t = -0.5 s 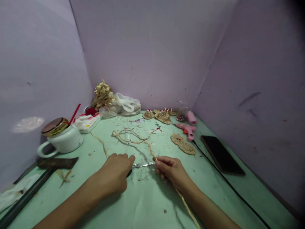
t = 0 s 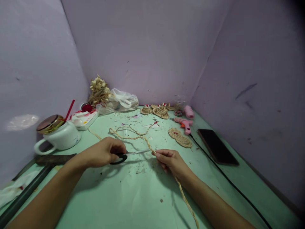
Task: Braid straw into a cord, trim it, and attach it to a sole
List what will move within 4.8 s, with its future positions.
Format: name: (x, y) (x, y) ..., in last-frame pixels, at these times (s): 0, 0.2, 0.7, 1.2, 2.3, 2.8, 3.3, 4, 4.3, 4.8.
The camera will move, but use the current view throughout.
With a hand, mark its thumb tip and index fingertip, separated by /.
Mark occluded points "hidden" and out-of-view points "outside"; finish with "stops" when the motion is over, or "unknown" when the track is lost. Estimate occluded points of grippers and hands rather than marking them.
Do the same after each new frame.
black-handled scissors: (130, 154) (133, 147) (141, 156) (142, 157) (130, 138) (130, 137) (133, 137) (137, 139) (140, 141) (144, 155)
braided straw cord: (153, 151) (152, 153) (151, 155) (151, 157) (147, 157) (146, 157) (146, 159) (146, 159) (146, 161) (152, 154)
left hand: (118, 159)/(124, 158) (132, 156)/(137, 138) (131, 165)/(143, 153) (130, 166)/(143, 154) (140, 142)/(133, 138) (141, 145)/(134, 137) (144, 147)/(137, 139) (147, 148)/(140, 141) (148, 150)/(142, 142) (135, 165)/(144, 152)
right hand: (154, 154)/(153, 155) (154, 155)/(152, 156) (154, 159)/(150, 156) (154, 163)/(149, 158) (148, 160)/(145, 161) (146, 160)/(144, 161) (147, 164)/(145, 165) (144, 166)/(145, 163) (145, 167)/(147, 166) (154, 156)/(155, 155)

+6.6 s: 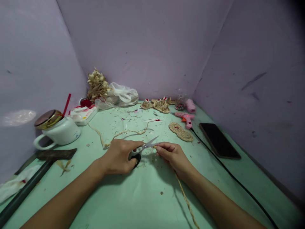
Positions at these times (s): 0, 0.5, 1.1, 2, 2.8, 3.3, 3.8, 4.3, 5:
black-handled scissors: (142, 148) (144, 152) (142, 151) (138, 141) (141, 145) (141, 145) (135, 140) (133, 141) (142, 149)
braided straw cord: (154, 147) (152, 152) (153, 150) (153, 150) (147, 153) (144, 163) (147, 154) (150, 151) (155, 145)
left hand: (133, 157)/(145, 146) (132, 162)/(144, 149) (131, 160)/(141, 154) (131, 148)/(138, 140) (131, 153)/(143, 144) (134, 155)/(145, 147) (126, 148)/(136, 141) (123, 148)/(132, 139) (133, 157)/(142, 146)
right hand: (155, 148)/(153, 147) (154, 155)/(149, 152) (155, 152)/(153, 153) (159, 154)/(156, 151) (148, 155)/(147, 154) (146, 163)/(144, 164) (149, 162)/(147, 151) (152, 154)/(154, 156) (155, 149)/(155, 148)

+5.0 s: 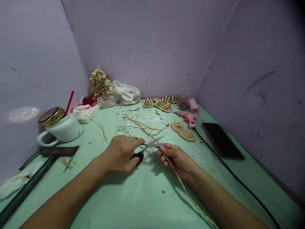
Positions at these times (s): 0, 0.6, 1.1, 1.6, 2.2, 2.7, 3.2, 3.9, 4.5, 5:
black-handled scissors: (145, 148) (145, 143) (144, 142) (145, 144) (145, 145) (145, 146) (131, 131) (137, 127) (146, 143) (147, 143)
braided straw cord: (158, 144) (162, 140) (163, 139) (162, 139) (163, 140) (163, 140) (155, 147) (146, 155) (160, 141) (162, 140)
left hand: (136, 155)/(144, 144) (135, 151)/(142, 140) (133, 148)/(143, 138) (135, 153)/(143, 141) (134, 152)/(144, 142) (134, 154)/(145, 148) (139, 135)/(135, 131) (144, 140)/(140, 129) (139, 152)/(147, 140) (137, 152)/(146, 139)
right hand: (158, 148)/(157, 147) (163, 145)/(161, 141) (163, 144)/(161, 139) (164, 144)/(163, 140) (162, 144)/(163, 141) (162, 144)/(163, 141) (157, 154)/(154, 147) (147, 163)/(142, 161) (162, 144)/(161, 141) (163, 143)/(162, 140)

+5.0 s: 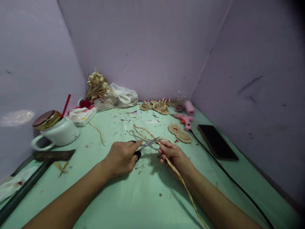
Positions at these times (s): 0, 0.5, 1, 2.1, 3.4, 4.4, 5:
black-handled scissors: (144, 146) (143, 144) (143, 146) (139, 140) (143, 146) (128, 132) (124, 129)
braided straw cord: (159, 142) (158, 143) (159, 143) (157, 144) (156, 145) (150, 149) (145, 157)
left hand: (134, 155)/(143, 142) (134, 154)/(144, 143) (132, 154)/(141, 142) (132, 150)/(141, 142) (133, 155)/(142, 142) (134, 138)/(134, 134) (133, 138)/(130, 129)
right hand: (159, 146)/(158, 142) (159, 146)/(159, 144) (159, 146)/(159, 146) (157, 148)/(156, 146) (157, 149)/(155, 146) (154, 157)/(149, 151) (148, 163)/(140, 163)

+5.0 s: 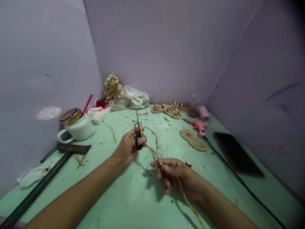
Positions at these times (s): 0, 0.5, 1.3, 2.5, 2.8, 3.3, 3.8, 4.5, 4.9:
black-handled scissors: (139, 130) (142, 131) (146, 143) (154, 155) (153, 154) (148, 139) (140, 132) (143, 134) (144, 134)
braided straw cord: (158, 160) (159, 162) (165, 152) (164, 156) (165, 156) (166, 153) (163, 154) (156, 159) (158, 160)
left hand: (147, 139)/(144, 130) (149, 143)/(147, 132) (147, 155)/(148, 150) (143, 163)/(155, 151) (141, 161)/(154, 154) (153, 150)/(152, 142) (148, 139)/(144, 132) (153, 143)/(146, 134) (155, 145)/(148, 136)
right hand: (162, 166)/(153, 165) (158, 171)/(153, 168) (165, 157)/(166, 156) (164, 158)/(161, 156) (165, 157)/(164, 159) (166, 155)/(163, 155) (164, 157)/(163, 158) (157, 166)/(154, 165) (159, 166)/(157, 166)

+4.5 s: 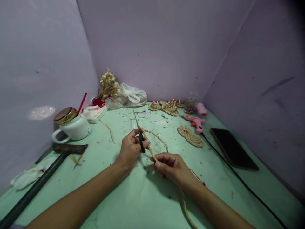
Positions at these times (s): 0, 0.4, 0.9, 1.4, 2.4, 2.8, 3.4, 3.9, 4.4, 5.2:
black-handled scissors: (140, 132) (141, 132) (140, 134) (153, 150) (153, 154) (153, 154) (153, 155) (151, 150) (132, 130) (110, 121)
braided straw cord: (153, 156) (155, 157) (157, 155) (164, 151) (165, 156) (164, 156) (164, 157) (163, 155) (158, 155) (156, 157)
left hand: (151, 141)/(143, 131) (152, 143)/(146, 134) (148, 139)/(144, 136) (142, 160)/(152, 147) (140, 159)/(152, 152) (140, 162)/(153, 153) (140, 163)/(152, 156) (141, 158)/(152, 156) (140, 132)/(136, 131) (118, 125)/(116, 119)
right hand: (154, 163)/(151, 163) (156, 164)/(154, 163) (157, 159)/(159, 160) (164, 156)/(163, 152) (165, 163)/(160, 156) (164, 163)/(161, 159) (163, 163)/(159, 158) (163, 161)/(161, 157) (160, 158)/(161, 160) (160, 162)/(162, 165)

